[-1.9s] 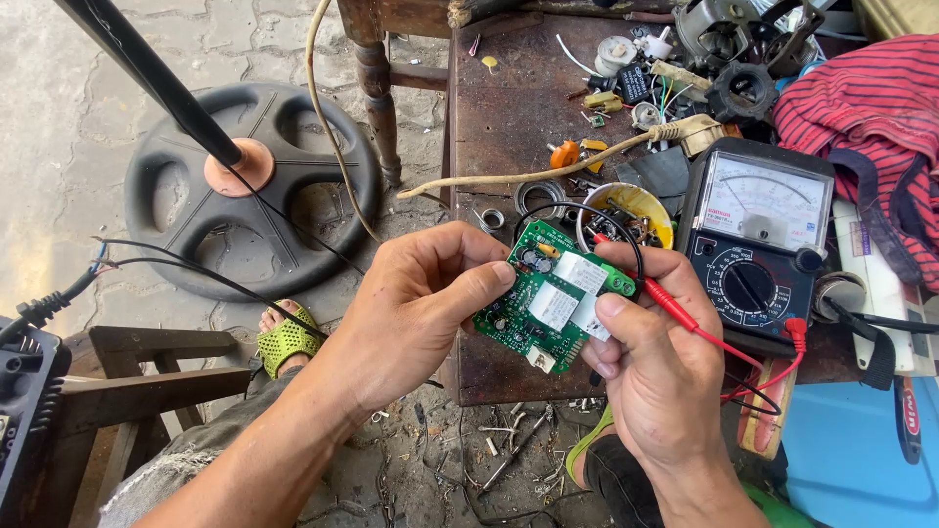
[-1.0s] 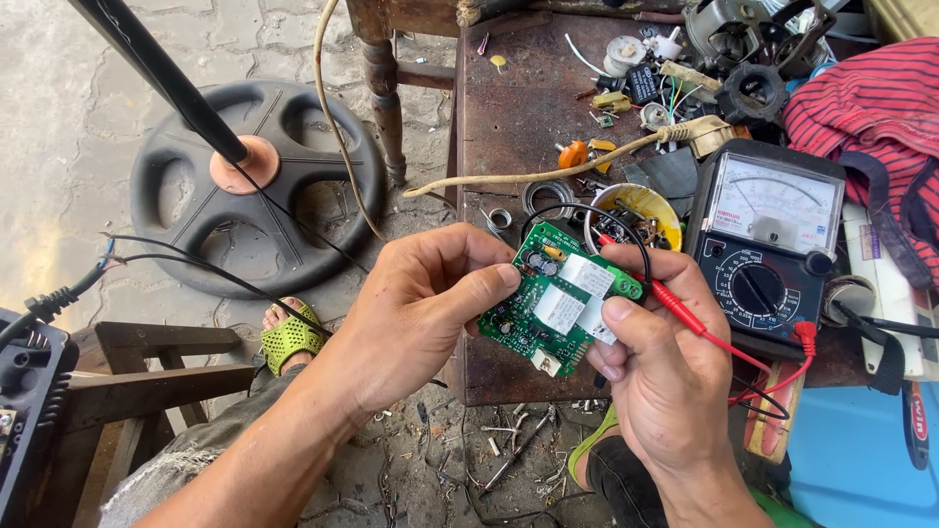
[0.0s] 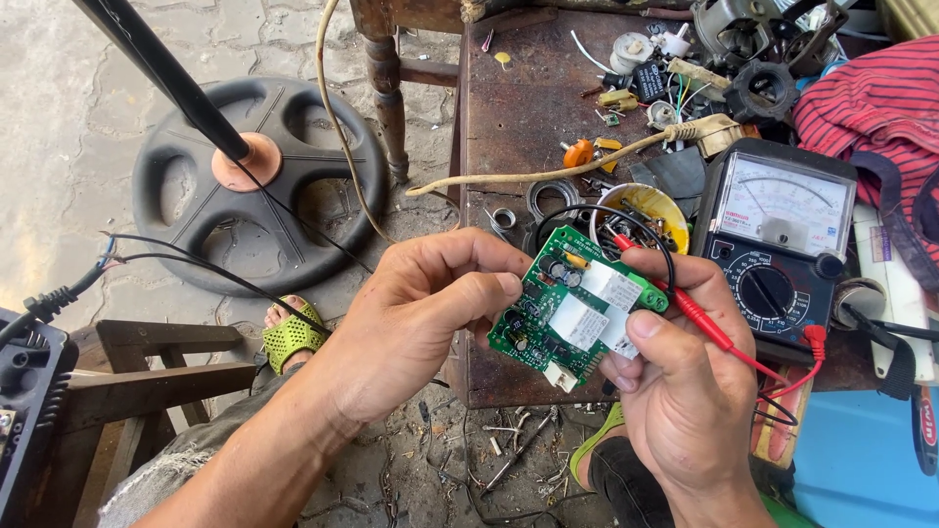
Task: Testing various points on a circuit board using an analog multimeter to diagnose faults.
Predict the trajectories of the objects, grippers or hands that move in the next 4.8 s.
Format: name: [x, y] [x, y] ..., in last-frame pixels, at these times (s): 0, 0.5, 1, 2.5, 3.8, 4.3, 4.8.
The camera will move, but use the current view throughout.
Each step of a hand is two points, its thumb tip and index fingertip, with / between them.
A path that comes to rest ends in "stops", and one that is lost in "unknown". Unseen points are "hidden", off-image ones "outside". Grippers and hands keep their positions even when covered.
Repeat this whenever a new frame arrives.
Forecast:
green circuit board: [572, 308] [576, 313] [567, 309] [541, 305] [521, 352] stops
red multimeter probe: [693, 311] [695, 313] [678, 308] [646, 309] [686, 278] [645, 320] [612, 341]
black multimeter probe: hidden hidden hidden [628, 313] [573, 272] [486, 229] [491, 238]
left hand: [513, 283]/[533, 290] [516, 288]/[538, 291] [531, 323]/[529, 295] [520, 337]/[529, 300] [583, 285]/[574, 279] [511, 257]/[512, 257] [514, 262]/[514, 273]
right hand: [637, 321]/[637, 268] [645, 327]/[640, 270] [619, 317]/[619, 268] [580, 324]/[587, 279] [638, 266]/[628, 236] [610, 304]/[582, 285] [564, 330]/[577, 318]

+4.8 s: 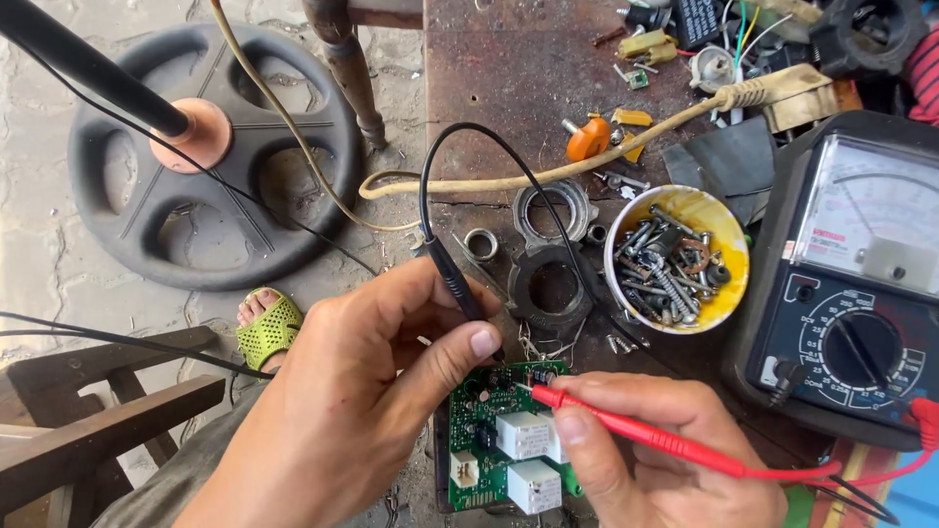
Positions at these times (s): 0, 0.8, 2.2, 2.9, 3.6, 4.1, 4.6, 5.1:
red multimeter probe: [638, 431] [620, 442] [612, 439] [608, 441] [604, 440] [616, 436] [610, 435] [607, 438]
black multimeter probe: [459, 290] [455, 304] [457, 312] [460, 306] [454, 308] [443, 298] [448, 302] [450, 310]
left hand: [494, 331]/[496, 340] [489, 339]/[501, 343] [489, 348]/[493, 354] [488, 339]/[498, 347] [480, 351]/[490, 343] [473, 342]/[497, 335] [482, 347]/[499, 343] [483, 354]/[495, 348]
right hand: [570, 410]/[589, 389] [553, 411]/[567, 395] [548, 411]/[560, 397] [544, 415]/[560, 395] [544, 405]/[560, 398] [553, 417]/[568, 390] [548, 419]/[561, 389] [544, 414]/[560, 396]

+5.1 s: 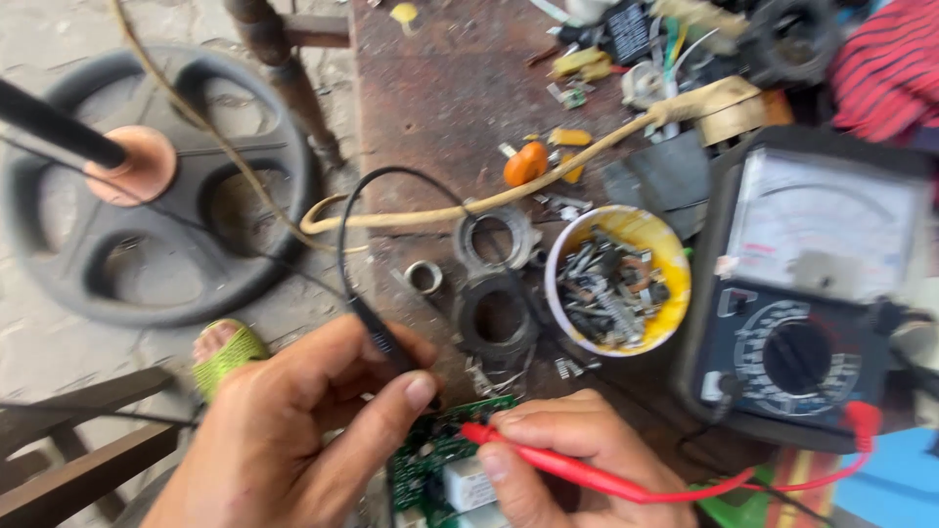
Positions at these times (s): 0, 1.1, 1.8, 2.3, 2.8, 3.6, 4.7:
red multimeter probe: [555, 463] [548, 469] [549, 475] [545, 475] [580, 488] [588, 456] outside
black multimeter probe: [387, 345] [398, 350] [397, 353] [393, 354] [395, 358] [383, 356] [469, 512]
left hand: [423, 389]/[438, 380] [429, 392]/[437, 386] [430, 391]/[440, 390] [423, 398]/[435, 372] [442, 404]/[447, 378] [434, 415]/[452, 366] outside/[544, 513]
right hand: [492, 443]/[507, 423] [485, 446]/[499, 423] [485, 446]/[499, 431] [482, 440]/[497, 434] [510, 468]/[524, 442] [529, 450]/[535, 432] outside

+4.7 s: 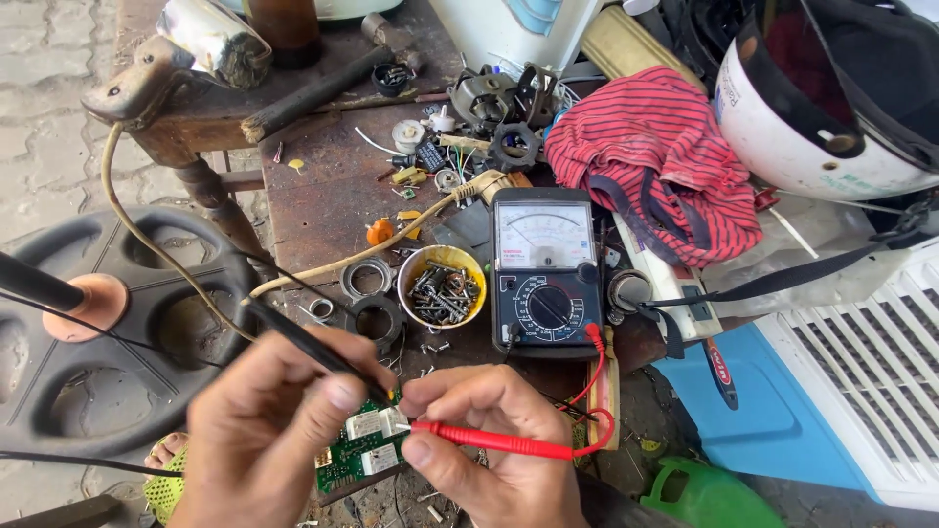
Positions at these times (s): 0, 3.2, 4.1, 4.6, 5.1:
red multimeter probe: [491, 441] outside [463, 475] [458, 446] [458, 406]
black multimeter probe: [315, 349] outside [343, 406] [350, 403] [340, 337]
left hand: [349, 381]/[360, 358] outside/[349, 527] [359, 465]/[355, 464] [367, 443]/[359, 456] [353, 369]/[330, 379]
right hand: [415, 447]/[437, 422] outside [386, 505]/[401, 463] [384, 461]/[404, 438] [403, 415]/[413, 386]

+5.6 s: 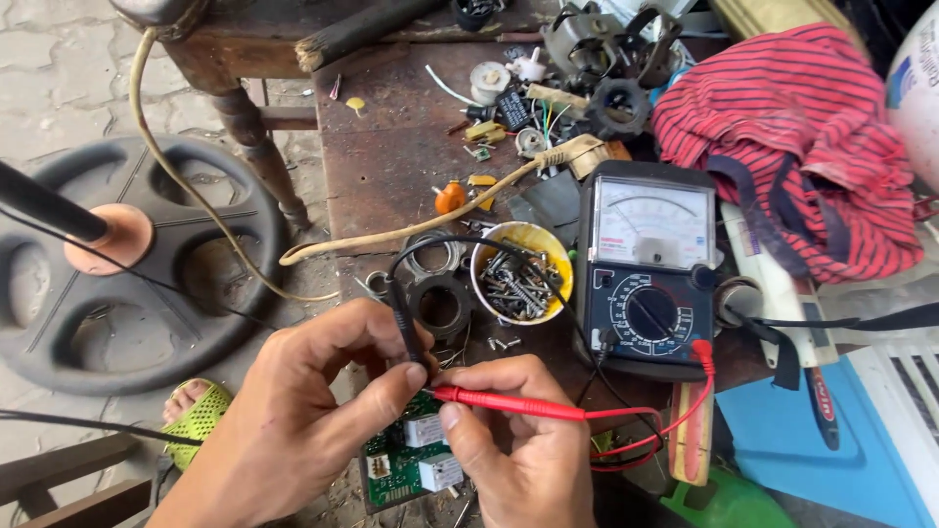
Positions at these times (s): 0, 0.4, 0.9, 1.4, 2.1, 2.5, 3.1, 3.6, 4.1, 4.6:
red multimeter probe: [509, 403] [505, 394] [496, 396] [484, 400] [483, 402] [481, 404] [479, 408] stops
black multimeter probe: [408, 329] [395, 317] [388, 318] [387, 319] [388, 321] [393, 322] [392, 326] stops
left hand: [423, 369]/[396, 387] [407, 358]/[378, 377] [398, 356]/[368, 372] [394, 360]/[371, 375] [397, 362]/[376, 375] [399, 364]/[373, 377] [396, 373]/[389, 385] [396, 369]/[375, 383] [396, 368]/[377, 380] [396, 375]/[377, 391]
right hand: [448, 406]/[452, 378] [445, 397]/[449, 378] [448, 396]/[453, 380] [437, 398]/[445, 388] [437, 398]/[443, 390] [437, 400]/[443, 388] [431, 402]/[442, 392] stops

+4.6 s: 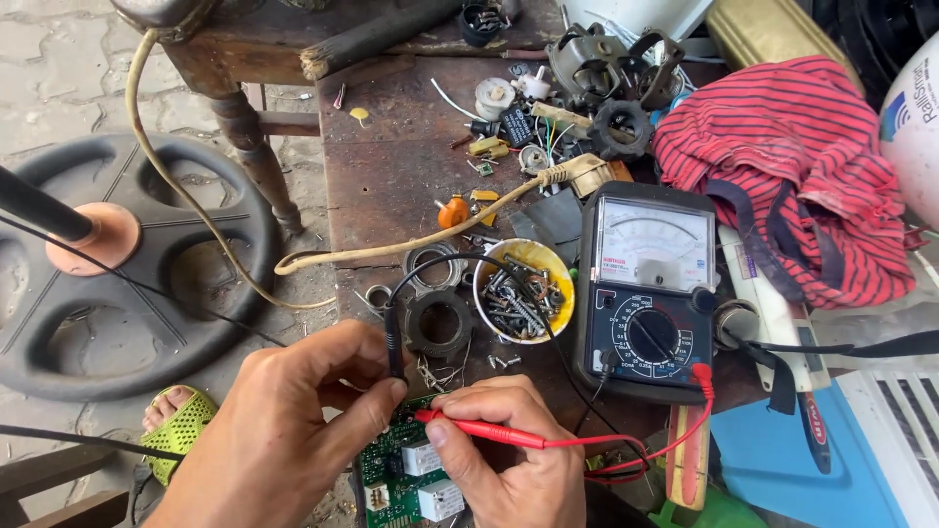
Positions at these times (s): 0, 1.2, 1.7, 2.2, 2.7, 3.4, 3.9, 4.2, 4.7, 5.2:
red multimeter probe: [483, 430] [491, 427] [482, 421] [481, 424] [479, 429] [481, 417] [476, 406] stops

